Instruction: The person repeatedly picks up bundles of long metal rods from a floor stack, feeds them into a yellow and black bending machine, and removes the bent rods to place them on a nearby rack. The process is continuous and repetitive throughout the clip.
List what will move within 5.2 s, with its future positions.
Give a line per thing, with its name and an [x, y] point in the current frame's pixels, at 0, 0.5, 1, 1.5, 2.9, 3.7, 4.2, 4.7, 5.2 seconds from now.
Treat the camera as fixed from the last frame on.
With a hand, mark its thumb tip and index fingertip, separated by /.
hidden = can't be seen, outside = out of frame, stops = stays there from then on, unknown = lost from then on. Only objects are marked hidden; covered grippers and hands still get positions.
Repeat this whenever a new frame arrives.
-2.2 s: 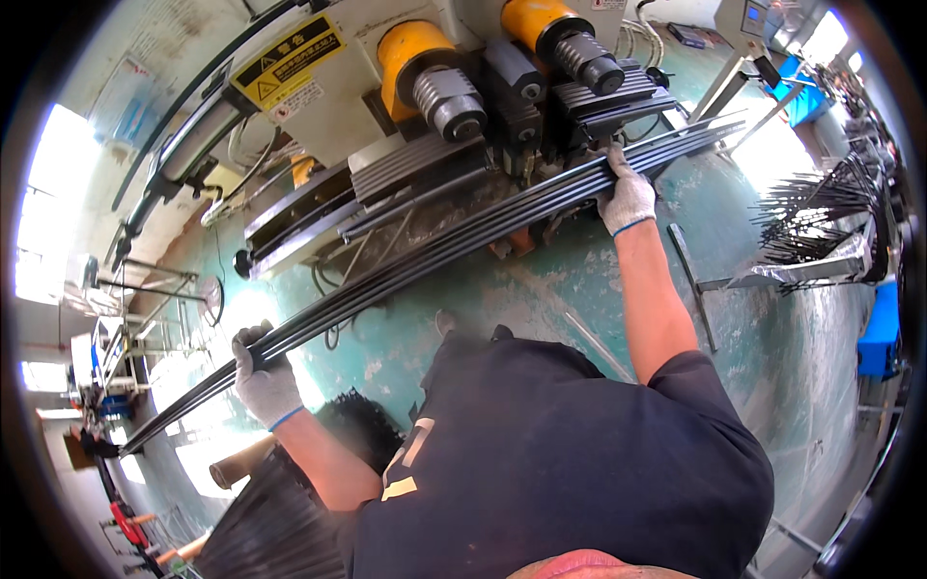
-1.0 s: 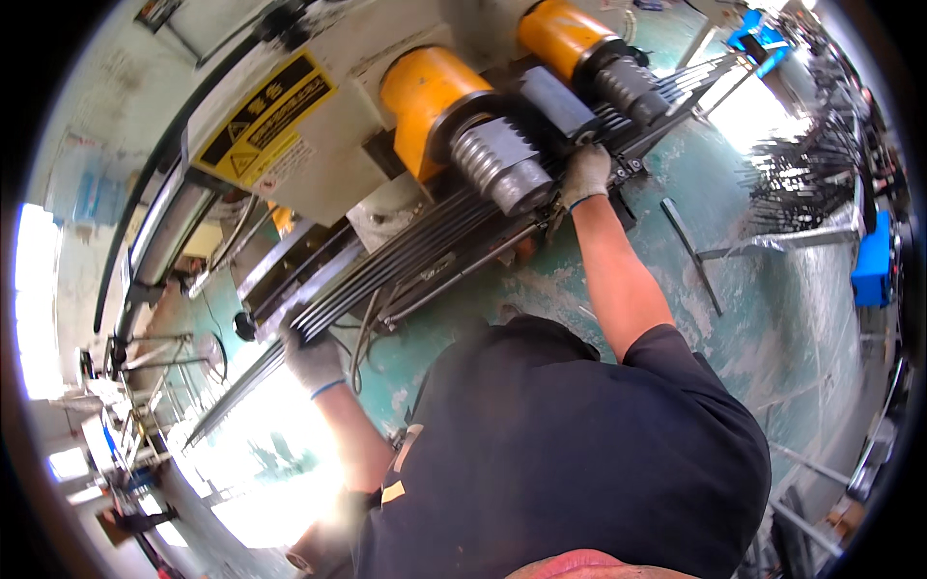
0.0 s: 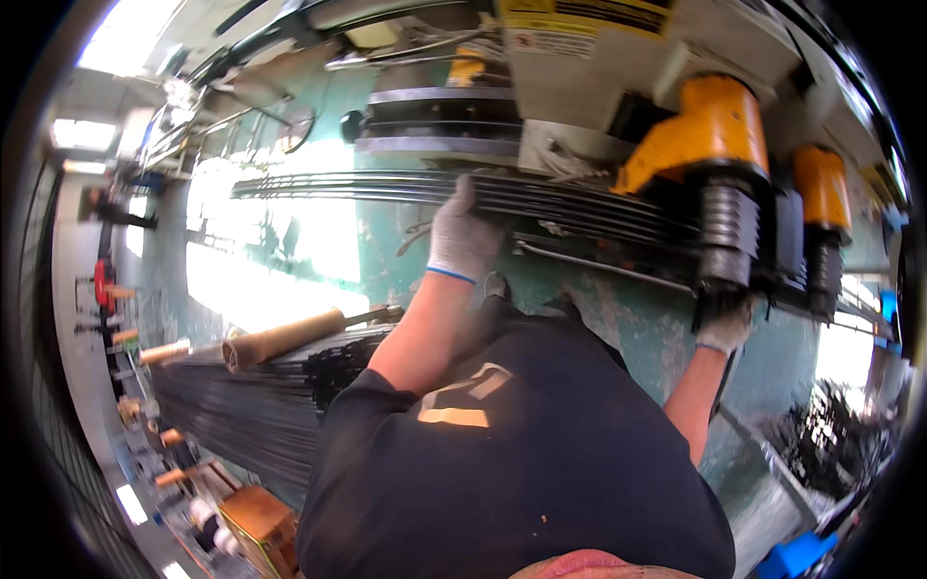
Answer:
bundle of long black metal rods: [637, 220] [393, 192] [298, 192] [316, 199] [670, 231] [670, 231] [670, 231] [766, 259] [773, 280]
left hand: [460, 177]/[491, 170] [253, 188]/[267, 174] [230, 200]/[245, 188] [234, 194]/[242, 185] [390, 243]/[413, 241] [459, 273]/[467, 263] [400, 211]/[419, 208] [252, 118]/[287, 78] unknown
right hand: [729, 292]/[756, 286] [689, 317]/[684, 314] [668, 335]/[655, 333] [654, 310]/[644, 314] [668, 297]/[664, 301] [631, 375]/[628, 385] [680, 320]/[679, 322] [781, 256]/[778, 243] [775, 240]/[777, 230]

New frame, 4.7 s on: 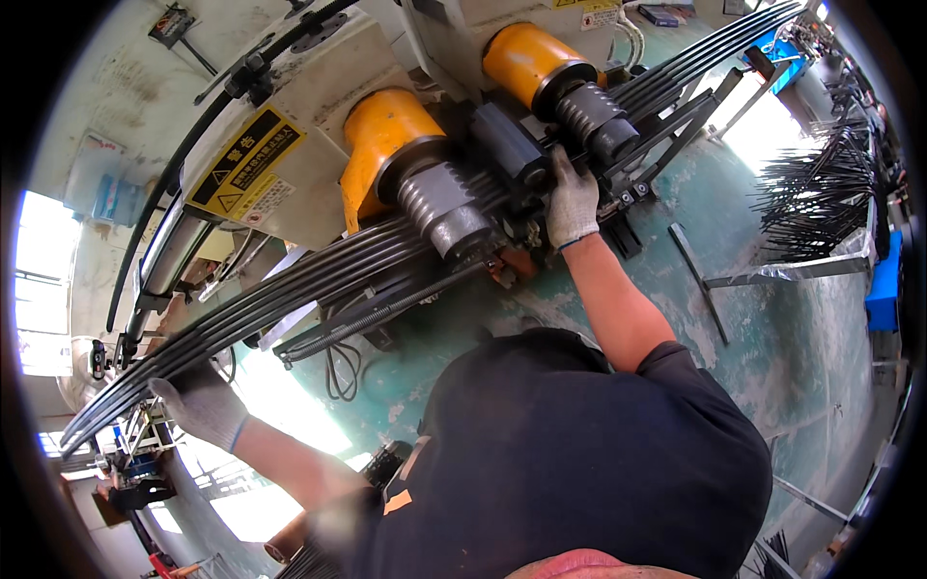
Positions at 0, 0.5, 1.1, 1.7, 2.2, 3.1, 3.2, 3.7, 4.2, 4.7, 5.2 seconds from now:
bundle of long black metal rods: [500, 185] [512, 195] [507, 192] [509, 187] [514, 182] [533, 179] [534, 179] [535, 189] [523, 202] [568, 412] [602, 574]
left hand: [152, 382]/[156, 348] [92, 205]/[113, 175] outside [277, 2]/outside outside [198, 98]/[235, 50] [196, 100]/[224, 53] [178, 144]/[202, 88] [234, 64]/[194, 57] outside outside
right hand: [559, 152]/[553, 145] [542, 147]/[540, 138] [544, 148]/[544, 139] [548, 146]/[544, 137] [544, 148]/[543, 139] [538, 158]/[536, 153] [539, 159]/[536, 151] [538, 163]/[534, 152] [536, 184]/[529, 160] [548, 281]/[540, 272] [487, 527]/[477, 520]

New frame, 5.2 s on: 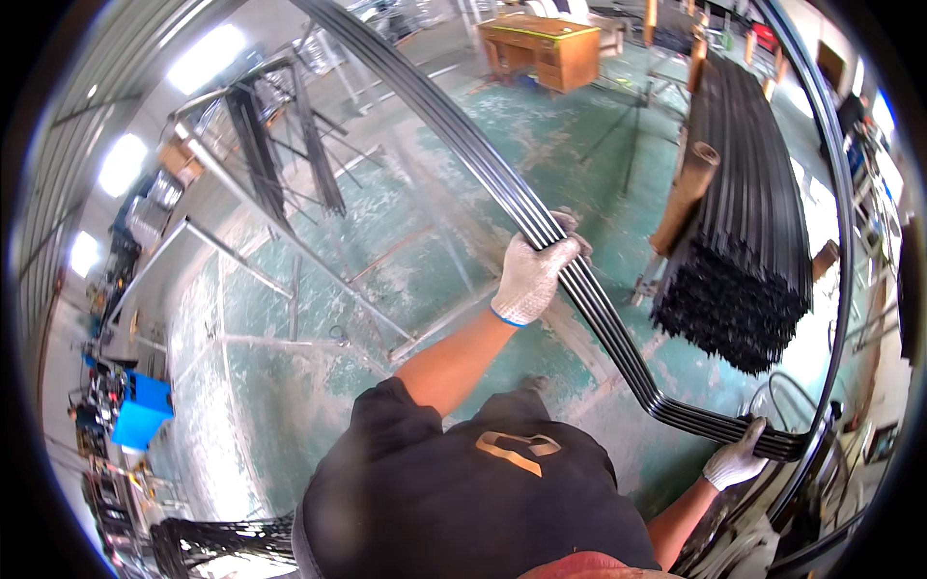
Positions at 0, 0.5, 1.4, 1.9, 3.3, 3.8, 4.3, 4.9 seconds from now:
bundle of long black metal rods: [717, 427] [550, 154] hidden hidden hidden hidden hidden hidden
bundle of long black metal rods: hidden hidden hidden hidden [723, 251] [733, 347] [754, 518] [758, 575]
left hand: [572, 245]/[573, 223] [358, 160]/[360, 153] [288, 154]/[302, 151] [585, 170]/[592, 172] [732, 206]/[736, 217] [779, 250]/[779, 258] [848, 385]/[849, 397] [867, 414]/[864, 427]
right hand: [764, 422]/[764, 419] [610, 87]/[633, 81] [587, 160]/[595, 151] [709, 209]/[719, 220] [671, 379]/[679, 396] [620, 535]/[617, 538] outside outside

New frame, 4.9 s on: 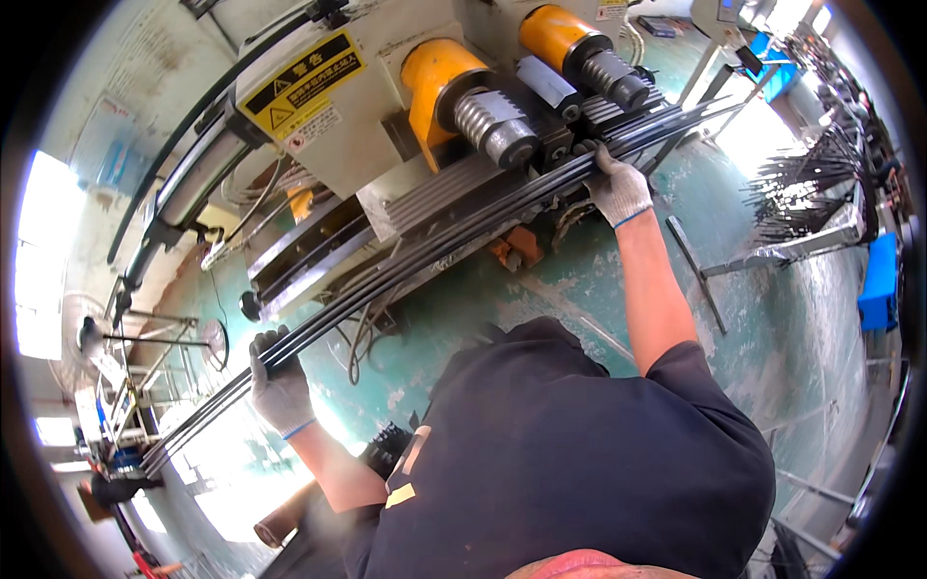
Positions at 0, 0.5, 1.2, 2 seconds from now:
bundle of long black metal rods: [500, 213] [504, 175] [508, 170] [480, 185]
left hand: [251, 360]/[257, 342] [280, 284]/[294, 274] [313, 267]/[327, 254] [305, 269]/[318, 254]
right hand: [602, 147]/[593, 138] [572, 125]/[566, 118] [572, 126]/[564, 123] [566, 145]/[564, 135]

